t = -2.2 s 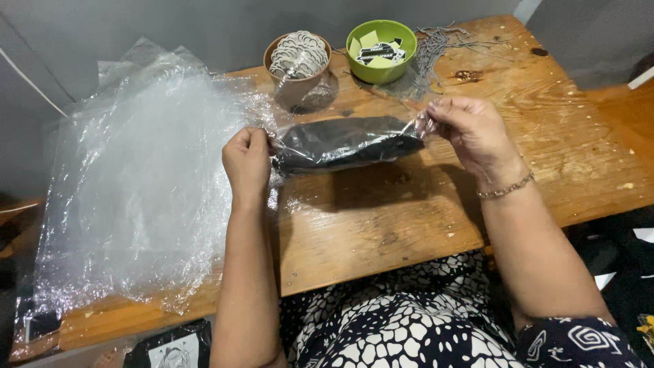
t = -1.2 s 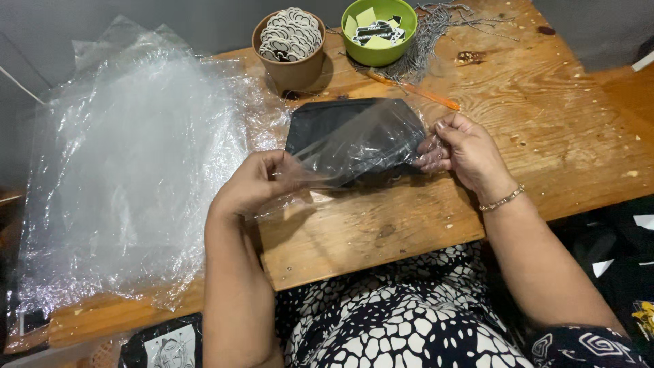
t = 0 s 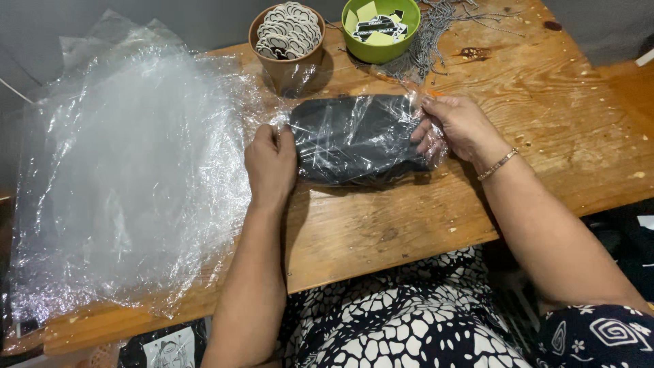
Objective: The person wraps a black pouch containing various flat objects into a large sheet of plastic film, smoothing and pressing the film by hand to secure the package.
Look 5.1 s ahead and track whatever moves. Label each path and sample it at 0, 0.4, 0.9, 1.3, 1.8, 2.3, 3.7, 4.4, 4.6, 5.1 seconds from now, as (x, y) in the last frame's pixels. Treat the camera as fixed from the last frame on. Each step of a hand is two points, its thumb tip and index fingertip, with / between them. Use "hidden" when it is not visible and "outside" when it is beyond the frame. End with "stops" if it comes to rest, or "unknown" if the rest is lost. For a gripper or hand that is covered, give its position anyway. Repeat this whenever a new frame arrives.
black pouch with white label: (358, 139) (358, 138) (355, 155) (348, 160) (350, 155) (346, 154) (353, 152) stops
clear plastic wrapping sheet: (358, 137) (358, 136) (357, 153) (350, 158) (352, 153) (348, 152) (353, 152) (350, 153) (352, 154) (355, 157)
left hand: (285, 130)/(283, 147) (299, 119)/(281, 130) (296, 140)/(268, 131) (266, 125)/(258, 132) (271, 124)/(257, 116) (274, 124)/(260, 116) (340, 149)/(320, 124) (339, 146)/(317, 124) (330, 151)/(316, 128) (309, 155)/(308, 106)
right hand: (423, 101)/(420, 114) (407, 95)/(419, 112) (410, 110)/(409, 101) (409, 95)/(411, 105) (414, 98)/(418, 102) (344, 150)/(354, 109) (387, 118)/(388, 98) (367, 137)/(362, 110) (379, 134)/(370, 108) (389, 130)/(367, 91)

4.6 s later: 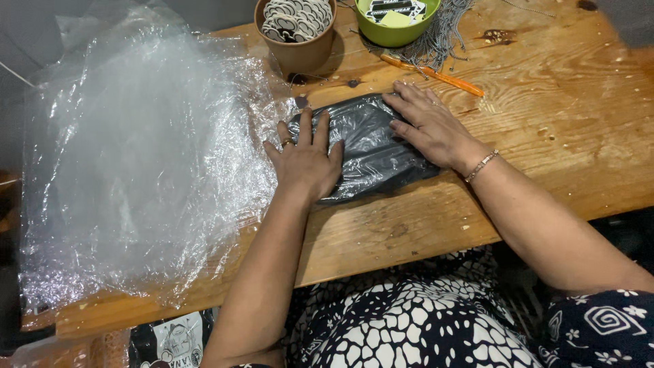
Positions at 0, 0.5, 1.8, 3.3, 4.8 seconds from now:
black pouch with white label: (362, 146) (361, 148) (359, 124) stops
clear plastic wrapping sheet: (362, 146) (364, 148) (359, 124) stops
left hand: (338, 143)/(324, 117) (317, 147)/(316, 94) (331, 187)/(338, 166) (334, 108)/(324, 86) (341, 124)/(327, 95)
right hand: (391, 125)/(382, 97) (401, 121)/(379, 78) (442, 151)/(427, 138) (362, 125)/(371, 87) (386, 125)/(405, 82)

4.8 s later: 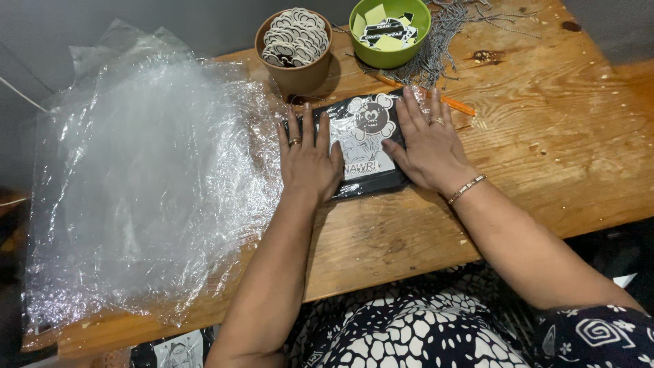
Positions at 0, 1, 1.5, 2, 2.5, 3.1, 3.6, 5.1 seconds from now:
clear plastic wrapping sheet: (360, 144) (360, 145) (358, 147) (359, 147) (357, 150) stops
left hand: (339, 143)/(324, 116) (340, 131)/(322, 113) (341, 142)/(321, 118) (337, 146)/(321, 116) (298, 145)/(278, 134) (292, 120)/(270, 118) (285, 134)/(267, 110) (391, 165)/(367, 123)
right hand: (382, 143)/(399, 102) (341, 163)/(321, 120) (368, 136)/(391, 98) (409, 141)/(427, 101) (409, 135)/(423, 109) (405, 112)/(416, 98) (418, 94)/(417, 95) (415, 91)/(418, 98)

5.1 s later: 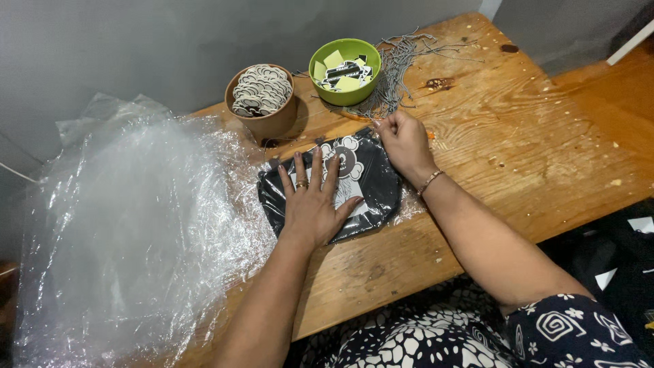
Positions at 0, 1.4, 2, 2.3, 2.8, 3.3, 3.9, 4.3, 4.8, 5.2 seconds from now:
left hand: (362, 196)/(336, 159) (352, 208)/(330, 162) (330, 178)/(296, 156) (323, 179)/(295, 158) (340, 176)/(323, 151) (340, 180)/(321, 155) (337, 192)/(320, 157) (342, 186)/(321, 156) (336, 179)/(309, 154) (355, 178)/(324, 155)
right hand: (379, 124)/(382, 129) (326, 195)/(339, 157) (335, 171)/(354, 135) (340, 180)/(355, 138) (334, 167)/(349, 127) (337, 174)/(354, 135) (307, 206)/(313, 159) (339, 162)/(357, 128) (342, 176)/(347, 137) (343, 177)/(346, 139)

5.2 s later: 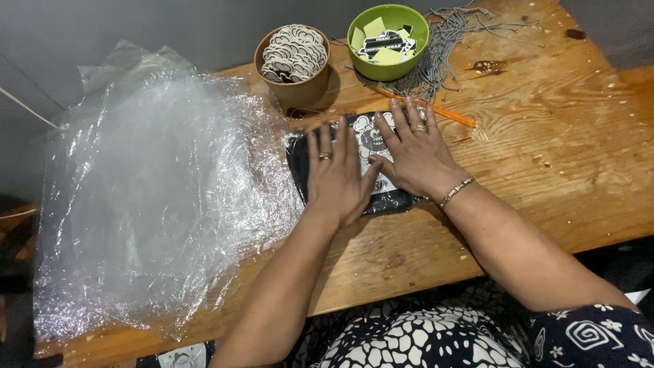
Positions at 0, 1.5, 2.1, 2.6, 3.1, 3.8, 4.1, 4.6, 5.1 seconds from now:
left hand: (386, 161)/(354, 132) (357, 149)/(300, 126) (360, 151)/(341, 125) (360, 150)/(341, 126) (354, 149)/(340, 127) (355, 152)/(339, 127) (356, 151)/(339, 126) (338, 152)/(302, 126) (385, 161)/(361, 131)
right hand: (370, 158)/(378, 117) (368, 159)/(379, 118) (359, 174)/(356, 136) (358, 174)/(356, 135) (356, 179)/(358, 135) (377, 147)/(398, 110) (352, 162)/(364, 126) (364, 164)/(372, 122) (376, 165)/(372, 121)

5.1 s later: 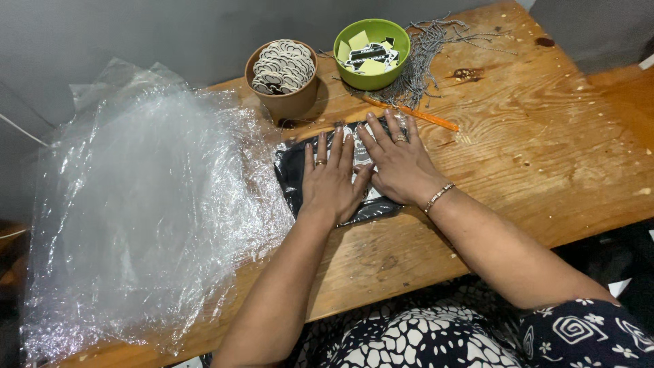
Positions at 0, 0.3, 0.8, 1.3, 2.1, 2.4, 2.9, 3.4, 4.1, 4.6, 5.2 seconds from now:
black pouch with white label: (346, 172) (346, 175) (347, 175) (347, 173) (347, 175) (355, 177) (364, 203) (360, 200) (362, 198) stops
clear plastic wrapping sheet: (348, 172) (349, 175) (349, 175) (349, 173) (349, 175) (357, 176) (364, 206) (360, 205) (362, 200) stops
left hand: (373, 166)/(349, 138) (343, 157)/(293, 136) (351, 166)/(316, 140) (363, 167)/(328, 139) (343, 162)/(307, 137) (331, 166)/(304, 151) (355, 181)/(346, 153) (346, 180)/(333, 156) (350, 168)/(339, 140) (345, 173)/(336, 139) (354, 157)/(329, 131)
right hand: (365, 170)/(359, 128) (355, 170)/(359, 130) (353, 169)/(359, 129) (356, 169)/(360, 129) (355, 153)/(372, 114) (388, 147)/(403, 127) (355, 145)/(347, 117) (379, 133)/(374, 122) (332, 171)/(335, 138) (339, 167)/(338, 137) (362, 150)/(353, 131)

